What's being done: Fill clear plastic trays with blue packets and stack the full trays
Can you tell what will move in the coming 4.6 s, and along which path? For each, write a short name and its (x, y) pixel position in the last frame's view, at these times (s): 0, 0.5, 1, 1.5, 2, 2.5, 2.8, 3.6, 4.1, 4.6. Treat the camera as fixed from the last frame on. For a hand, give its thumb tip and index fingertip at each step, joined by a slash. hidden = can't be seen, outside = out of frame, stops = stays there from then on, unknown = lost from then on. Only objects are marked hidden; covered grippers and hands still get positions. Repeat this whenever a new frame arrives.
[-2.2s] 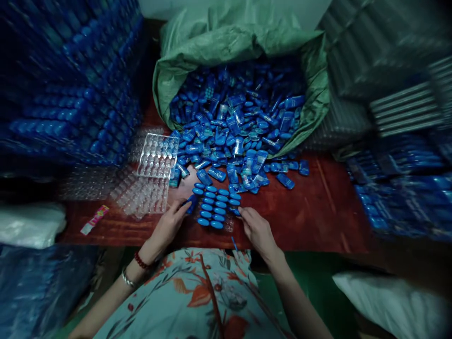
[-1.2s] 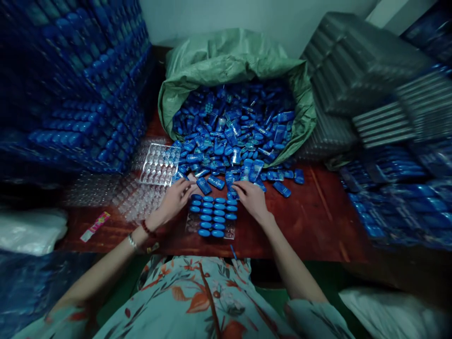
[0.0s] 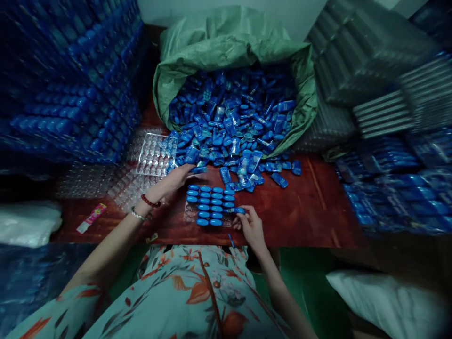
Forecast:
small blue packet: (198, 171) (180, 208) (189, 204) stops
small blue packet: (237, 211) (224, 210) (222, 210) (228, 209) stops
small blue packet: hidden (190, 171) (190, 171) (190, 169) (178, 177) (180, 210) (185, 214) (195, 208) stops
small blue packet: hidden (225, 176) (225, 176) (225, 175) (255, 199) (228, 222) (227, 221) (230, 214) stops
small blue packet: hidden hidden hidden hidden hidden hidden hidden (189, 164) (191, 162) (177, 177)
small blue packet: hidden hidden hidden hidden (225, 175) (225, 175) (225, 175) (225, 175) (224, 171) (258, 213)
left hand: (194, 174)/(198, 169) (174, 212)/(178, 207) (190, 214)/(193, 214) (191, 173)/(191, 163) (175, 180)/(176, 174) (176, 215)/(187, 209) (181, 219)/(189, 215) (193, 220)/(198, 219) (189, 161)/(196, 159) (177, 182)/(177, 172)
right hand: (238, 212)/(237, 209) (238, 218)/(231, 215) (227, 217)/(232, 216) (236, 187)/(224, 180) (257, 199)/(258, 189) (237, 227)/(226, 220) (234, 226)/(221, 223) (235, 217)/(225, 208) (218, 169)/(221, 159) (261, 213)/(264, 206)

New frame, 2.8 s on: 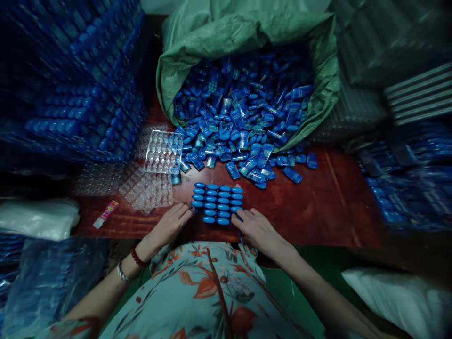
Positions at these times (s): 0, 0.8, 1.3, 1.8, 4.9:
clear plastic tray of blue packets: (217, 204) (222, 200) (221, 200) (221, 200) (62, 101)
small blue packet: (193, 211) (203, 205) (201, 205) (201, 205) hidden
small blue packet: hidden (196, 160) (198, 158) (184, 175) hidden
small blue packet: (232, 170) (232, 170) (232, 167) (270, 211) hidden
left hand: (190, 216)/(198, 212) (202, 217)/(207, 216) (196, 158)/(202, 154) (184, 180)/(184, 169) (63, 123)/outside
right hand: (244, 224)/(230, 220) (245, 214)/(234, 205) (226, 164)/(229, 154) (274, 211)/(276, 203) (74, 92)/(74, 80)

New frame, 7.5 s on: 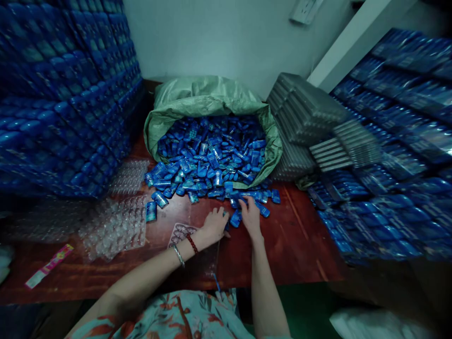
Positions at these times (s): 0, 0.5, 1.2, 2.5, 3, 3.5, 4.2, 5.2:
small blue packet: (226, 222) (212, 211) (189, 228) stops
small blue packet: (244, 204) (232, 230) (202, 232) stops
small blue packet: hidden hidden hidden hidden hidden (173, 232) (190, 234) (187, 236)
small blue packet: hidden hidden hidden (242, 204) (205, 241) (200, 239) (203, 235) (199, 235)
left hand: (227, 233)/(228, 216) (211, 212)/(218, 210) (183, 229)/(194, 223) (195, 196)/(193, 185) unknown
right hand: (240, 199)/(239, 197) (236, 233)/(239, 226) (218, 238)/(204, 228) (235, 222)/(232, 205) (213, 246)/(206, 237) (211, 244)/(200, 234) (211, 239)/(202, 232) (220, 200)/(224, 188)

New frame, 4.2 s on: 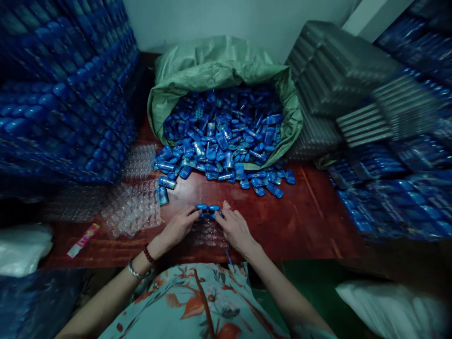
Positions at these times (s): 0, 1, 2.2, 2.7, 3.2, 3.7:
small blue packet: hidden hidden (194, 192) (185, 191) (192, 227) (200, 225)
small blue packet: hidden hidden (224, 201) (228, 229) (217, 223) (213, 223)
left hand: (196, 217)/(205, 215) (189, 184)/(188, 171) (200, 193)/(194, 183) (188, 193)/(186, 185) (189, 228)/(185, 221) (192, 231)/(200, 223)
right hand: (223, 219)/(214, 213) (230, 181)/(235, 170) (226, 201)/(226, 198) (235, 225)/(232, 224) (231, 228)/(219, 219) (231, 229)/(211, 221)

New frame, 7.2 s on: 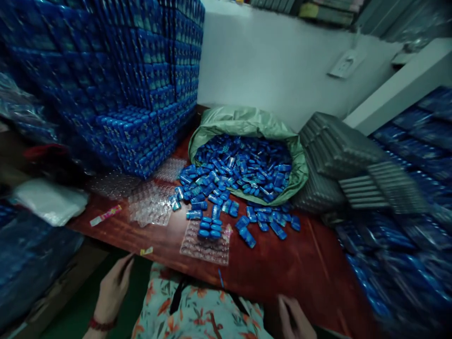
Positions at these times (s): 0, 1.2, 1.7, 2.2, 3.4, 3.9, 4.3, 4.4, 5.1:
clear plastic tray: (206, 239) (212, 239) (215, 235) (212, 233) (213, 234) (213, 235) (211, 235) (211, 236) (208, 237)
small blue packet: (248, 238) (232, 244) (237, 239) (230, 235) (220, 237) (220, 238) (218, 237) (218, 236) (219, 231)
small blue packet: (194, 215) (194, 215) (194, 215) (196, 213) (199, 237) (207, 241) (207, 238) (205, 237) (205, 234)
left hand: (138, 264)/(139, 256) (205, 237)/(204, 223) (208, 232)/(212, 230) (190, 216)/(190, 213) (198, 236)/(201, 235) (201, 239)/(209, 235) (202, 238)/(207, 234) (200, 237)/(203, 237) (207, 209)/(210, 200)
right hand: (278, 294)/(275, 287) (234, 236)/(235, 234) (243, 235)/(244, 233) (236, 236)/(237, 231) (226, 240)/(217, 235) (224, 240)/(216, 237) (221, 240)/(213, 236) (218, 240)/(211, 236) (214, 214)/(215, 204)

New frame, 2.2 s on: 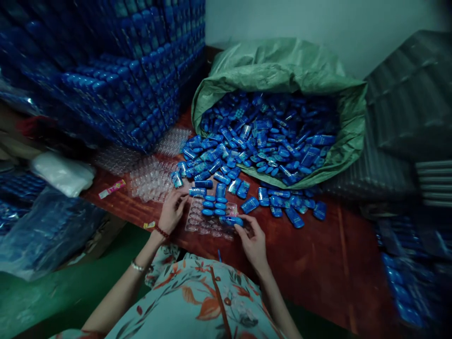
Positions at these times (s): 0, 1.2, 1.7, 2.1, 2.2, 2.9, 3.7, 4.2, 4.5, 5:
small blue packet: (232, 220) (219, 222) (219, 223) (217, 221) stops
small blue packet: (197, 192) (197, 219) (206, 223) (206, 220) (205, 218) stops
small blue packet: hidden (209, 185) (209, 185) (209, 185) (209, 185) (211, 185) (192, 227) (195, 226) (200, 223) (206, 224)
small blue packet: hidden (222, 192) (222, 192) (222, 192) (222, 192) (222, 188) (216, 234) (215, 223) stops
left hand: (187, 197)/(188, 194) (195, 219)/(199, 218) (199, 222)/(208, 218) (200, 220)/(207, 216) (199, 219)/(202, 218) (210, 188)/(214, 178) (188, 228)/(195, 222) (188, 228)/(198, 221) (191, 223)/(201, 218) (196, 226)/(206, 219)
right hand: (237, 224)/(240, 217) (226, 226)/(216, 219) (223, 226)/(215, 221) (220, 225)/(212, 220) (217, 224)/(210, 219) (217, 194)/(219, 184) (223, 239)/(221, 233) (215, 228)/(211, 227) (218, 229)/(210, 223) (219, 228)/(211, 222)

